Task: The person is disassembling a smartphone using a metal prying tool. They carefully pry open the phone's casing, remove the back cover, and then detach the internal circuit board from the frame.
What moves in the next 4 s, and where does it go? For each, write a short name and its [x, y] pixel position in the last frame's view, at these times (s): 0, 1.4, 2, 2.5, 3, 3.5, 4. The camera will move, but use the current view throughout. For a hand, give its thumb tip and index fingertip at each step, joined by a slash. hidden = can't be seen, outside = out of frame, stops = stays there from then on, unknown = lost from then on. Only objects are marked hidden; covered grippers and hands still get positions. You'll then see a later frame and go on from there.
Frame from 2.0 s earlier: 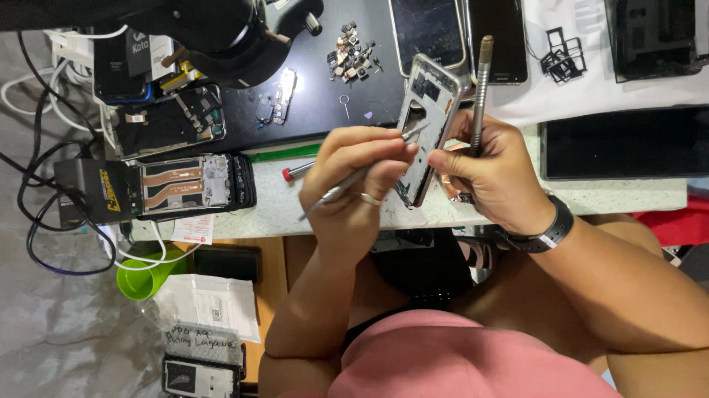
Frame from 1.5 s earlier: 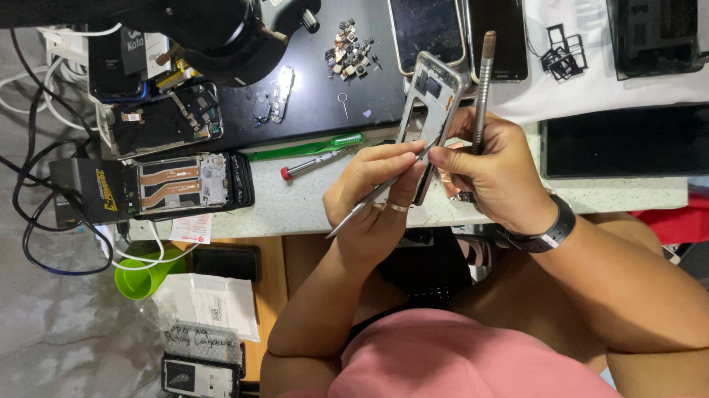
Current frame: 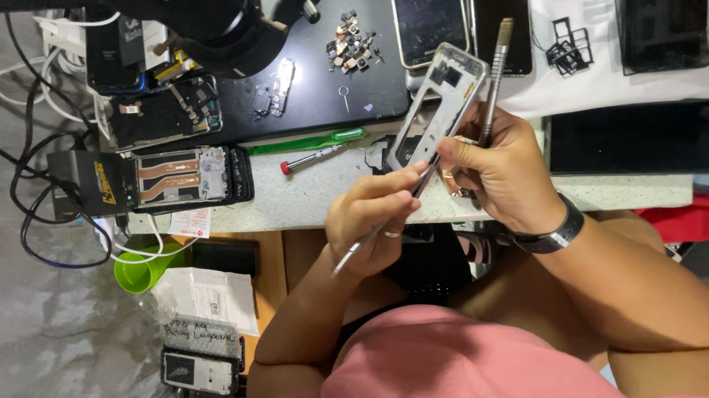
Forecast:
silver smartphone frame: [438, 116] [412, 133] [410, 130] [405, 129] [411, 126] [409, 131] [408, 125]
thin flat metal pry tool: [382, 221] [388, 224] [374, 208] [338, 173] [424, 233] [409, 228] [419, 232]
craft knife with ribbed metal handle: [494, 91] [454, 113] [448, 114] [446, 113] [451, 114] [442, 119] [440, 116]
left hand: [415, 200]/[406, 195] [408, 182]/[409, 180] [408, 171]/[401, 167] [386, 163]/[375, 156] [423, 189]/[422, 183] [410, 183]/[411, 177] [425, 188]/[416, 189]
right hand: [430, 127]/[438, 119] [407, 163]/[407, 126] [395, 161]/[400, 117] [390, 167]/[400, 120] [395, 153]/[404, 114] [394, 160]/[400, 121] [391, 156]/[407, 127]

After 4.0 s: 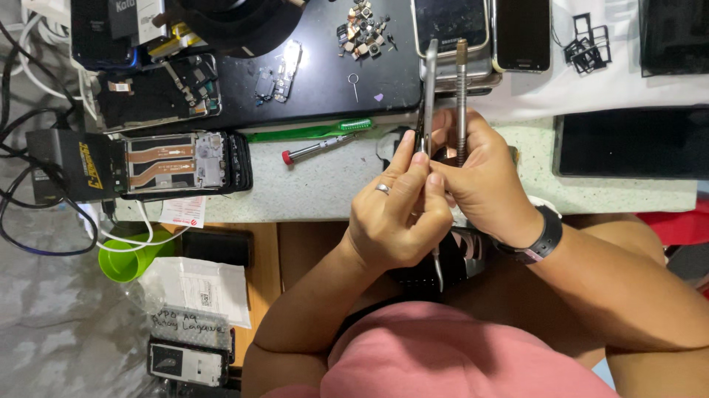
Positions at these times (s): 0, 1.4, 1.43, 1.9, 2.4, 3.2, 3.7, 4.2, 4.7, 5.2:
silver smartphone frame: [427, 116] [426, 127] [428, 127] [426, 133] [420, 135] [420, 132] [416, 162] [404, 149] [423, 142] [410, 148]
thin flat metal pry tool: [433, 230] [428, 210] [429, 209] [367, 183] [387, 203] [364, 191] [341, 202] [316, 193] [358, 199] [348, 196]
craft knife with ribbed metal handle: [461, 108] [456, 114] [457, 113] [455, 117] [447, 121] [449, 109] [430, 115] [581, 69] [547, 116] [500, 124]
left hand: [441, 184]/[432, 185] [433, 162]/[435, 151] [435, 162]/[435, 150] [417, 150]/[411, 141] [401, 157]/[414, 147] [414, 154]/[398, 149] [389, 172]/[381, 164] [359, 156]/[347, 159] [387, 168]/[371, 163] [382, 169]/[370, 161]
right hand: [406, 148]/[423, 118] [405, 148]/[411, 119] [405, 149]/[410, 121] [398, 164]/[421, 132] [398, 172]/[408, 134] [400, 180]/[415, 135] [432, 198]/[417, 162] [596, 43]/[543, 47] [471, 128]/[481, 115] [437, 142]/[449, 132]

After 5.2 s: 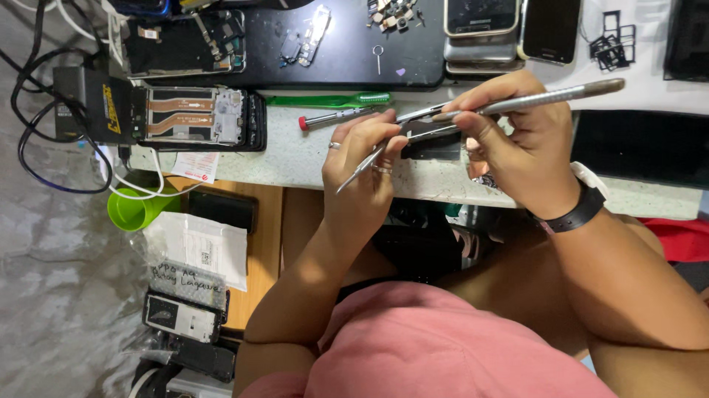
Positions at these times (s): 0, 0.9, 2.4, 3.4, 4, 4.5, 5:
thin flat metal pry tool: [368, 161] [374, 173] [365, 198] [394, 204] [386, 202] [406, 199] [397, 196]
craft knife with ribbed metal handle: [526, 103] [510, 128] [490, 127] [490, 129] [488, 127] [496, 124] [498, 124]
left hand: [404, 139]/[394, 128] [408, 137]/[395, 123] [399, 167]/[385, 160] [423, 162]/[403, 161] [412, 167]/[394, 165] [432, 161]/[410, 169] [422, 156]/[405, 164]
right hand: [462, 116]/[474, 108] [449, 128]/[467, 116] [428, 120]/[446, 118] [425, 123]/[444, 120] [425, 121]/[445, 118] [429, 119]/[449, 122] [423, 112]/[442, 116]

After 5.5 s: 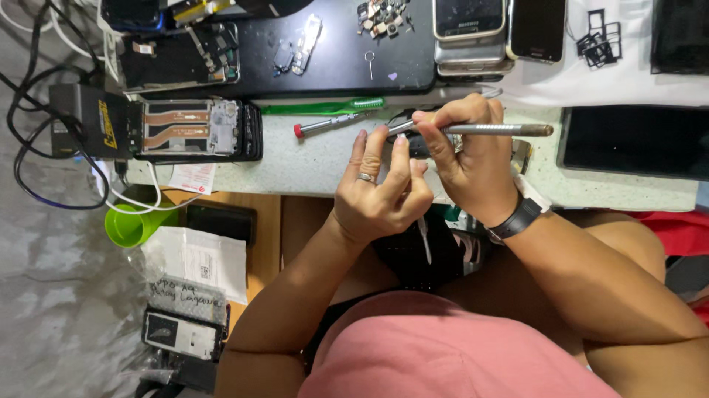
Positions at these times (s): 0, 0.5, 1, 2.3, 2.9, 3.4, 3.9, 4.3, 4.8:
thin flat metal pry tool: [415, 201] [394, 148] [381, 131] [377, 197] [381, 196] [359, 201] [353, 142] [385, 204] [378, 195]
craft knife with ribbed metal handle: [482, 129] [482, 121] [483, 131] [484, 128] [483, 130] [476, 127] [480, 114] [476, 109] [474, 123]
left hand: [427, 160]/[412, 165] [409, 132]/[394, 137] [409, 119]/[388, 126] [398, 163]/[386, 161] [407, 155]/[388, 158] [400, 148]/[381, 146] [387, 133]/[374, 136] [400, 168]/[386, 174] [402, 159]/[389, 160]
right hand: [404, 109]/[425, 104] [406, 102]/[424, 100] [415, 119]/[435, 114] [414, 117]/[436, 111] [417, 119]/[435, 114] [413, 125]/[434, 117] [414, 123]/[436, 117] [408, 118]/[430, 117] [407, 122]/[426, 116]

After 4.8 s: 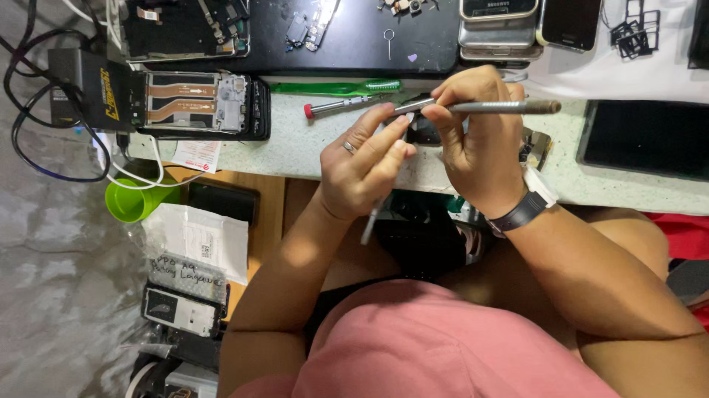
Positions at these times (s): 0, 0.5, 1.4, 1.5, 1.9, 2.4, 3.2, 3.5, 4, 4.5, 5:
silver smartphone frame: [450, 97] [448, 96] [453, 95] [453, 96] [452, 95] [453, 97] [454, 98] [463, 92] [463, 86] [444, 83] [438, 85]
thin flat metal pry tool: [388, 180] [380, 172] [402, 135] [404, 118] [401, 89] [404, 69] [405, 129] [397, 124] [388, 131] [359, 189] [377, 201]
craft knife with ribbed metal handle: [493, 107] [490, 104] [494, 105] [493, 103] [505, 94] [508, 93] [593, 53] [648, 35] [568, 58] [563, 95] [523, 128]
left hand: [414, 143]/[400, 144] [408, 145]/[404, 129] [410, 121]/[403, 120] [411, 103]/[404, 110] [425, 92]/[406, 97] [426, 89]/[410, 85] [421, 114]/[408, 108] [421, 109]/[404, 105] [415, 105]/[396, 104] [392, 143]/[373, 144] [403, 167]/[380, 168]
right hand: [422, 104]/[443, 99] [423, 104]/[445, 104] [423, 108]/[447, 105] [423, 106]/[443, 101] [433, 98]/[455, 93] [440, 97]/[458, 100] [550, 52]/[535, 66] [661, 14]/[634, 14] [521, 72]/[520, 74] [496, 94]/[519, 60] [439, 110]/[491, 84]

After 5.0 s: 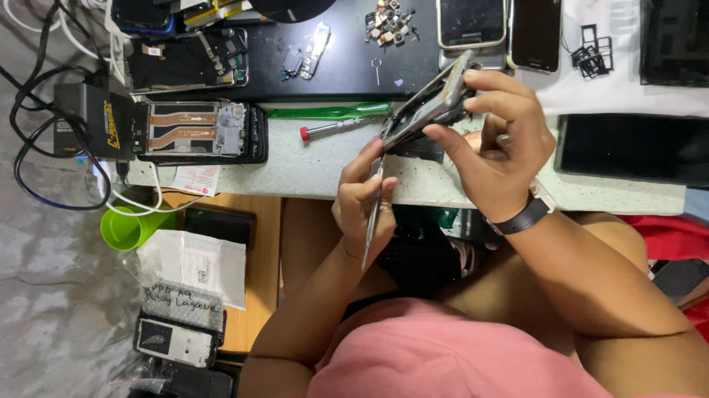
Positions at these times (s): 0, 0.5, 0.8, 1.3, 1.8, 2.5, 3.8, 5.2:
silver smartphone frame: [428, 103] [428, 99] [431, 99] [427, 103] [423, 119] [519, 83] [539, 63] [537, 68]
thin flat metal pry tool: [373, 210] [378, 212] [377, 211] [368, 211] [371, 230] [330, 163] hidden [416, 51]
craft knife with ribbed metal handle: [504, 140] [498, 119] [500, 108] [491, 123] [488, 146] [634, 94] [679, 43] [664, 57]
left hand: [397, 178]/[376, 179] [404, 174]/[380, 176] [402, 174]/[379, 176] [393, 179]/[375, 177] [396, 189]/[381, 191] [353, 134]/[357, 110] [461, 128]/[462, 21] [459, 113]/[457, 19]
right hand: [429, 125]/[475, 102] [440, 114]/[469, 77] [439, 112]/[477, 66] [431, 131]/[457, 85] [429, 148]/[457, 107] [565, 103]/[604, 61] [572, 114]/[629, 17] [557, 122]/[619, 27]

